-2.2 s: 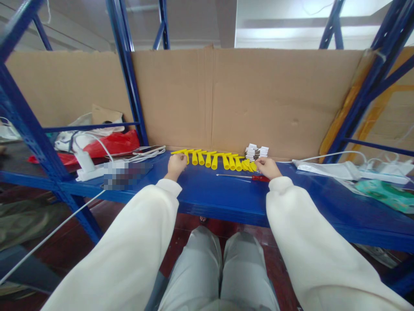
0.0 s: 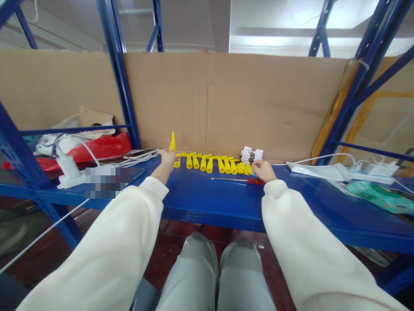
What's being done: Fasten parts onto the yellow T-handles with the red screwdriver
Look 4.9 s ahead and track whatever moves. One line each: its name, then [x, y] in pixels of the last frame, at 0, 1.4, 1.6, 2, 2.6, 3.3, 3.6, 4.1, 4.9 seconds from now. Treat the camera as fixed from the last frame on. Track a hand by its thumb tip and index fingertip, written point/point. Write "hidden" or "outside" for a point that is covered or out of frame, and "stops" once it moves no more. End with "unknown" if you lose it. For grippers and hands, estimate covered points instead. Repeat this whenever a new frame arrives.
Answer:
red screwdriver: [250, 181] [255, 182] [267, 179] [274, 183] stops
flat metal blade: hidden hidden hidden hidden hidden hidden hidden [246, 162] [232, 169]
right hand: [251, 165]/[249, 167] [252, 181]/[253, 179] [265, 179]/[262, 180] [261, 173]/[255, 173] [259, 174]/[253, 174] [269, 171]/[273, 171] [266, 169]/[271, 169] [252, 166]/[252, 168] [237, 175]/[243, 175]

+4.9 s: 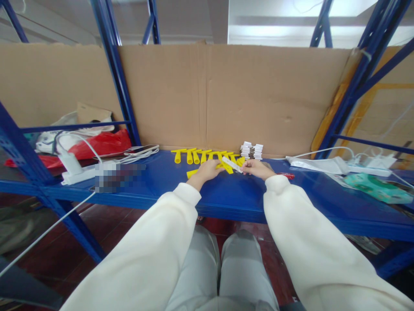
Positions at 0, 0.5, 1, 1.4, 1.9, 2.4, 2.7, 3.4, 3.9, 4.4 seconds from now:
left hand: [223, 168]/[223, 165] [226, 167]/[224, 165] [225, 170]/[223, 168] [227, 171]/[225, 167] [227, 170]/[226, 166] [227, 170]/[227, 166] [228, 170]/[235, 163] stops
right hand: [237, 169]/[243, 170] [234, 172]/[236, 170] [234, 166]/[239, 167] [232, 171]/[236, 167] [232, 170]/[240, 173] [231, 171]/[238, 173] [229, 169]/[239, 173] [232, 168]/[238, 170] [231, 169]/[238, 172] [248, 167]/[248, 167]

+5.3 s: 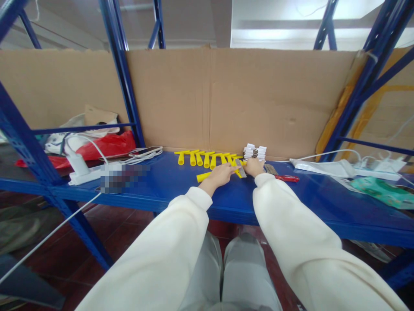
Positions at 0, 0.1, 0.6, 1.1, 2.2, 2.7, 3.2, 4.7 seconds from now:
yellow plastic clamp plate: hidden hidden [259, 157] [251, 164] [238, 167] [239, 169] [240, 169] [242, 173]
left hand: [232, 171]/[238, 168] [232, 171]/[238, 167] [232, 171]/[238, 166] [232, 171]/[237, 165] [233, 173]/[236, 156] [233, 172]/[238, 166] [232, 171]/[237, 167] [234, 174]/[239, 172]
right hand: [244, 165]/[246, 164] [247, 164]/[247, 163] [260, 149]/[259, 151] [248, 159]/[246, 155] [236, 162]/[238, 164] [242, 158]/[244, 156] [262, 166]/[257, 163] [256, 173]/[256, 171]

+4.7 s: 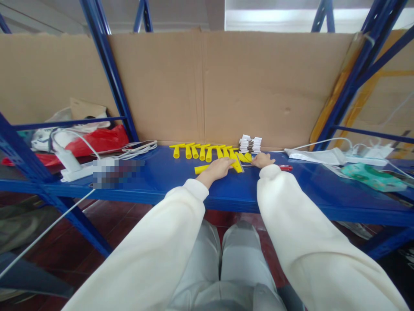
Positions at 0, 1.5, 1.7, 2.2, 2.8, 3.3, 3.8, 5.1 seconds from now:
yellow plastic clamp plate: [237, 164] [238, 166] [238, 166] [238, 166] [235, 161] [234, 162] [234, 162] [230, 160]
left hand: [229, 166]/[235, 163] [232, 167]/[236, 165] [231, 167]/[235, 164] [232, 166]/[236, 164] [228, 163]/[231, 161] [227, 165]/[231, 155] [226, 166]/[231, 156] [224, 163]/[227, 153]
right hand: [252, 163]/[251, 162] [236, 159]/[234, 162] [235, 159]/[233, 160] [235, 157]/[234, 154] [231, 157]/[234, 155] [228, 160]/[229, 158] [227, 161]/[230, 159] [261, 161]/[259, 159]

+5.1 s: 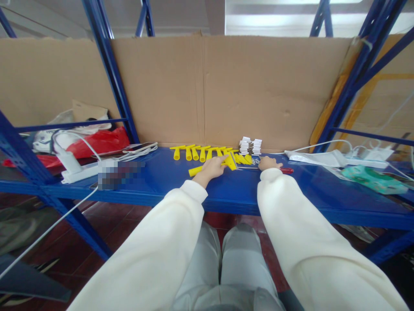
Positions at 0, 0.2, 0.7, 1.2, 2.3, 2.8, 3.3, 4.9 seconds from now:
yellow T-handle: [210, 167] [210, 167] [210, 167] [210, 167] [215, 165] [223, 165] [222, 172] [221, 174]
yellow plastic clamp plate: [231, 162] [231, 161] [231, 162] [231, 162] [236, 158] [236, 152] [229, 156] [227, 155]
left hand: [224, 165]/[228, 155] [224, 165]/[228, 155] [224, 165]/[228, 155] [224, 165]/[228, 155] [230, 161]/[235, 152] [235, 156]/[237, 157] [235, 159]/[236, 157] [233, 161]/[235, 159]
right hand: [261, 164]/[260, 161] [262, 162]/[260, 160] [262, 163]/[260, 160] [257, 163]/[258, 160] [248, 157]/[246, 157] [242, 154]/[244, 155] [234, 156]/[237, 157] [233, 158]/[235, 156]

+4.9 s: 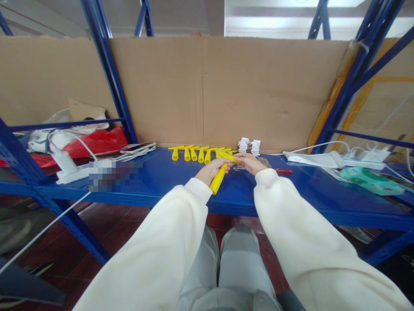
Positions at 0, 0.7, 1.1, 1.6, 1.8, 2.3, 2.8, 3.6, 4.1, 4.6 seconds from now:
yellow T-handle: [220, 175] [220, 175] [220, 175] [214, 172] [205, 171] stops
red screwdriver: [278, 171] [278, 171] [278, 171] [278, 171] [272, 170] [268, 170] [254, 167] stops
yellow plastic clamp plate: [226, 155] [227, 156] [226, 156] [219, 152] [209, 150] [210, 156] stops
left hand: [232, 162]/[234, 160] [234, 162]/[235, 159] [232, 161]/[235, 159] [227, 156]/[222, 156] [213, 159]/[212, 155] [212, 164]/[214, 162] stops
right hand: [232, 158]/[233, 157] [233, 160]/[236, 155] [231, 159]/[235, 156] [249, 155]/[251, 155] [263, 165]/[268, 166] [261, 174]/[267, 171] [249, 171]/[254, 169] [250, 170]/[253, 169] stops

